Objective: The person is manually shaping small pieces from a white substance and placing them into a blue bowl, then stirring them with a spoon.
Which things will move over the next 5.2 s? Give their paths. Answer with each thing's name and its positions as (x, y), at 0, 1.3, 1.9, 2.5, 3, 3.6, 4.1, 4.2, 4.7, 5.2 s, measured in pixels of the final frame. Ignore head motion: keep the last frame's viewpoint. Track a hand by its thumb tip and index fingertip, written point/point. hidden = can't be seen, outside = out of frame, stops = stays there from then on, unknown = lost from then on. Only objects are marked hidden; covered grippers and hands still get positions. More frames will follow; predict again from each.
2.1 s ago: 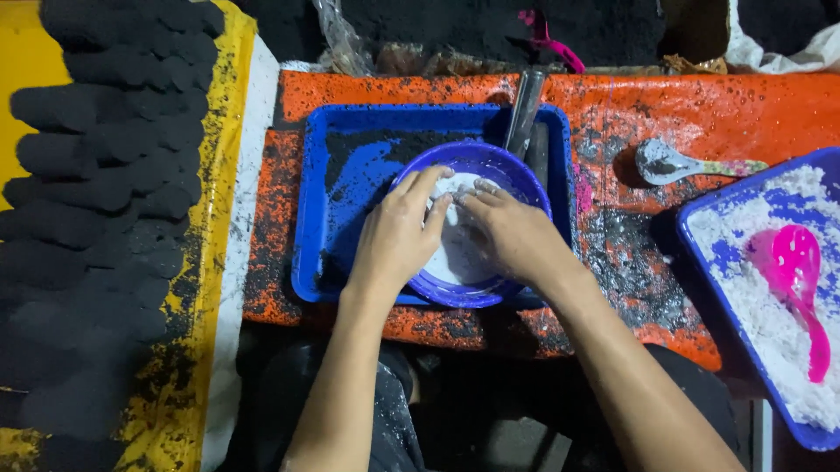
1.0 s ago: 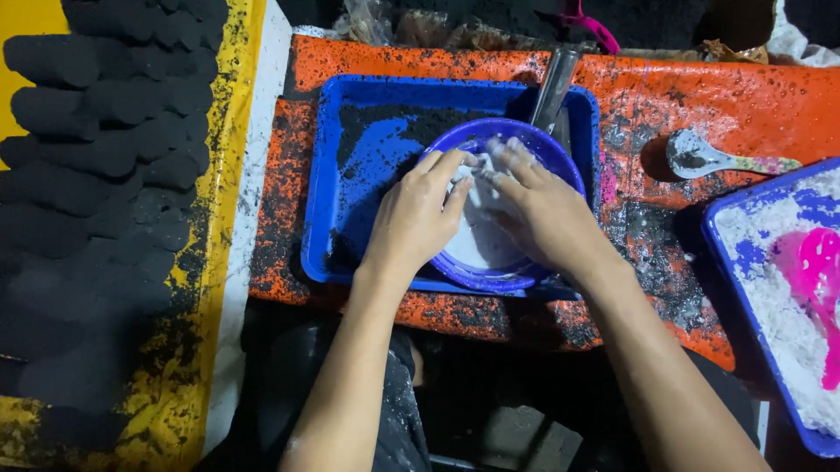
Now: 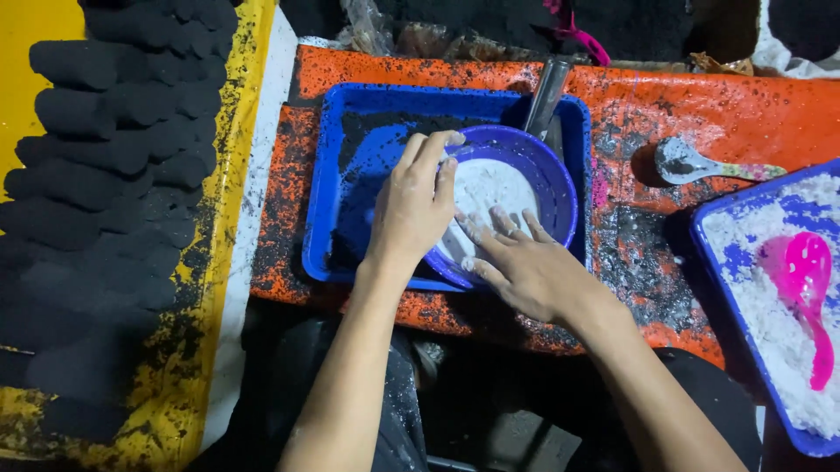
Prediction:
left hand: (450, 164)/(464, 139) (516, 200)/(511, 175) (526, 197)/(531, 170) (511, 220)/(499, 228) (518, 196)/(507, 232) (484, 161)/(498, 160) (514, 187)/(508, 164) (510, 190)/(506, 169) (448, 148)/(496, 137) (483, 157)/(488, 135)
right hand: (468, 265)/(466, 228) (539, 164)/(492, 144) (552, 174)/(502, 165) (574, 156)/(503, 156) (514, 222)/(504, 158) (525, 173)/(520, 154) (508, 184)/(501, 178) (527, 175)/(513, 176) (511, 184)/(495, 182) (522, 173)/(526, 212)

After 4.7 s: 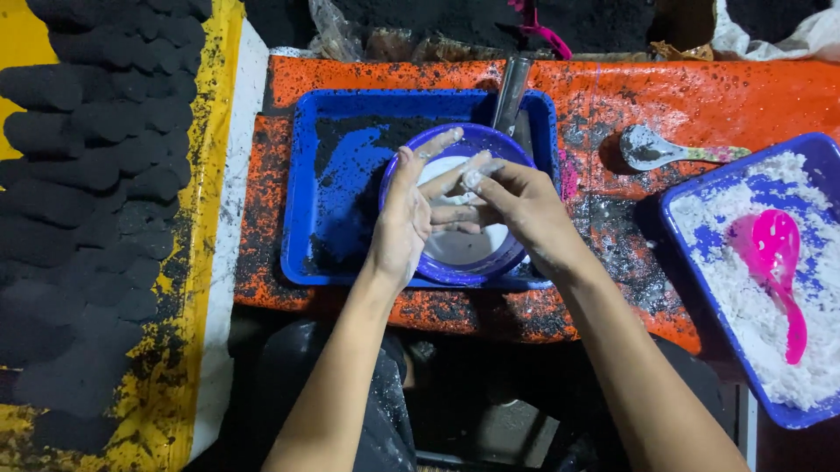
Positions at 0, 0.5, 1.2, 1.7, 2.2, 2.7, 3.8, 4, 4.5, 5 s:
left hand: (399, 146)/(453, 132) (430, 153)/(444, 131) (425, 149)/(435, 126) (361, 138)/(407, 108) (427, 159)/(441, 137) (470, 195)/(473, 173) (491, 202)/(481, 192) (486, 195)/(481, 185) (455, 174)/(465, 171) (487, 218)/(439, 118)
right hand: (470, 178)/(456, 177) (480, 166)/(486, 203) (461, 189)/(447, 205) (488, 154)/(470, 139) (460, 175)/(469, 213) (464, 182)/(488, 212) (560, 114)/(495, 117) (563, 116)/(498, 125) (551, 126)/(508, 127) (487, 201)/(470, 210)

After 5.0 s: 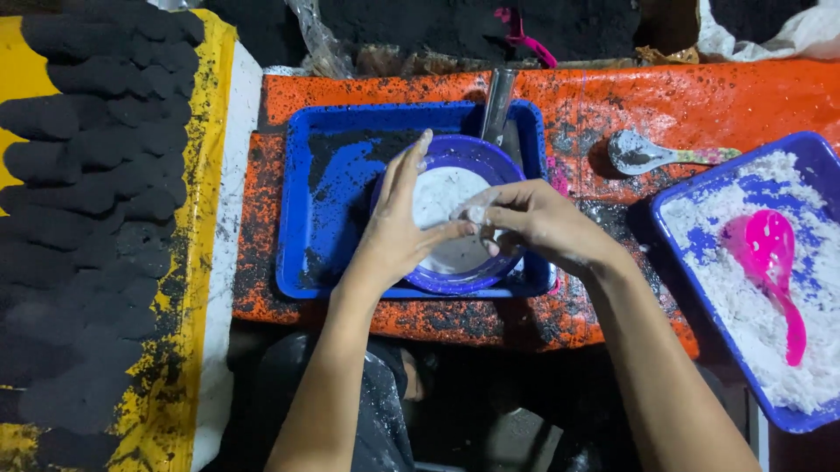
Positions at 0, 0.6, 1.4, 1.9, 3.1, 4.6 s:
left hand: (474, 228)/(424, 133) (432, 200)/(438, 169) (441, 203)/(441, 192) (437, 176)/(426, 221) (458, 199)/(448, 198) (486, 242)/(431, 136)
right hand: (474, 212)/(459, 221) (480, 218)/(471, 205) (471, 192)/(470, 207) (492, 169)/(463, 176) (524, 128)/(467, 140) (485, 233)/(465, 239)

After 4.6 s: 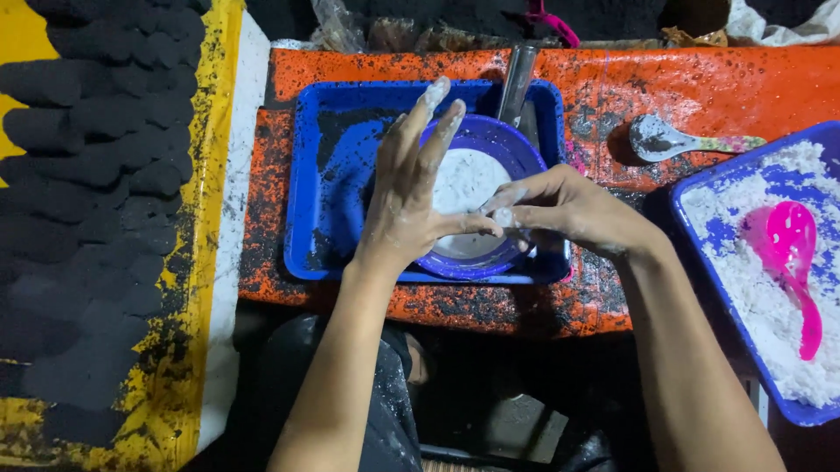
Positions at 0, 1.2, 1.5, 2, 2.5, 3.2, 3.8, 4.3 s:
left hand: (505, 228)/(456, 113) (452, 163)/(446, 108) (450, 164)/(453, 125) (458, 165)/(467, 146) (456, 147)/(449, 150) (447, 143)/(444, 150) (468, 154)/(461, 152) (472, 145)/(487, 132)
right hand: (505, 218)/(483, 224) (507, 186)/(498, 185) (497, 180)/(488, 180) (533, 123)/(480, 157) (486, 172)/(465, 192) (464, 184)/(438, 147) (489, 175)/(465, 150) (568, 125)/(493, 108)

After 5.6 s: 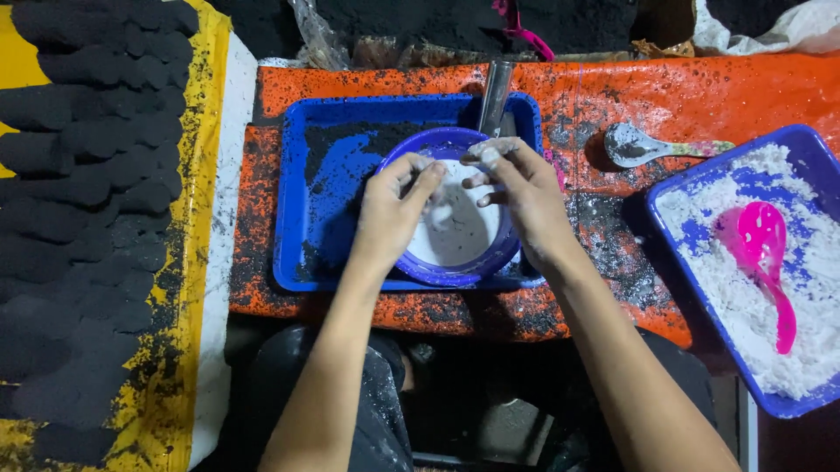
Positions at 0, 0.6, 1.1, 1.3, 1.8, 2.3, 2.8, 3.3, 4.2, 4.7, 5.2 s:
left hand: (443, 170)/(445, 186) (457, 181)/(465, 164) (429, 159)/(435, 164) (438, 161)/(440, 158) (429, 161)/(435, 153) (437, 178)/(435, 164) (432, 171)/(427, 165) (441, 183)/(430, 183) (439, 188)/(432, 179) (437, 183)/(434, 179) (432, 177)/(429, 178)
right hand: (487, 153)/(473, 151) (479, 166)/(473, 165) (462, 205)/(453, 192) (465, 206)/(462, 200) (465, 191)/(463, 186) (470, 187)/(453, 157) (457, 194)/(432, 174) (469, 173)/(455, 165) (461, 203)/(444, 190) (457, 210)/(445, 201) (458, 198)/(448, 189)

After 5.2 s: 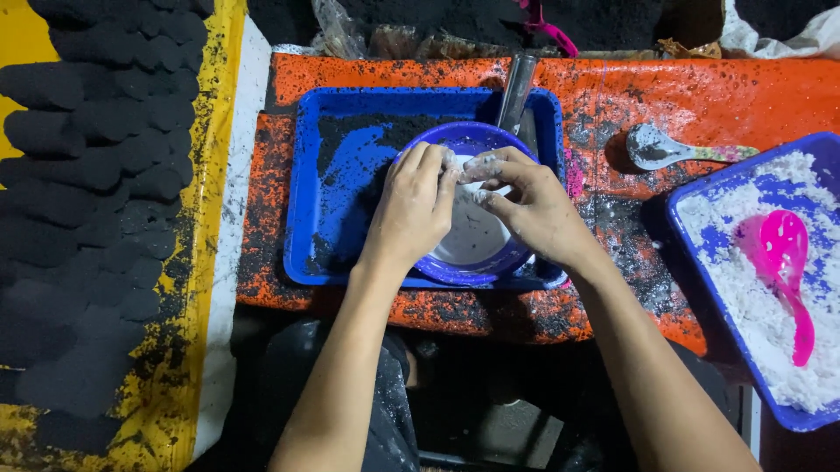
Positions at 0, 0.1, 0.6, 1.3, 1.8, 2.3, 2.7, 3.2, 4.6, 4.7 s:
left hand: (453, 171)/(450, 172) (451, 166)/(450, 169) (446, 154)/(452, 172) (409, 119)/(478, 102) (461, 150)/(461, 122) (455, 160)/(467, 144) (466, 157)/(472, 142) (459, 161)/(468, 147) (456, 166)/(461, 153) (455, 165)/(459, 150)
right hand: (479, 194)/(468, 185) (480, 192)/(467, 177) (486, 175)/(472, 171) (477, 164)/(473, 172) (491, 177)/(462, 163) (516, 203)/(515, 172) outside outside outside outside

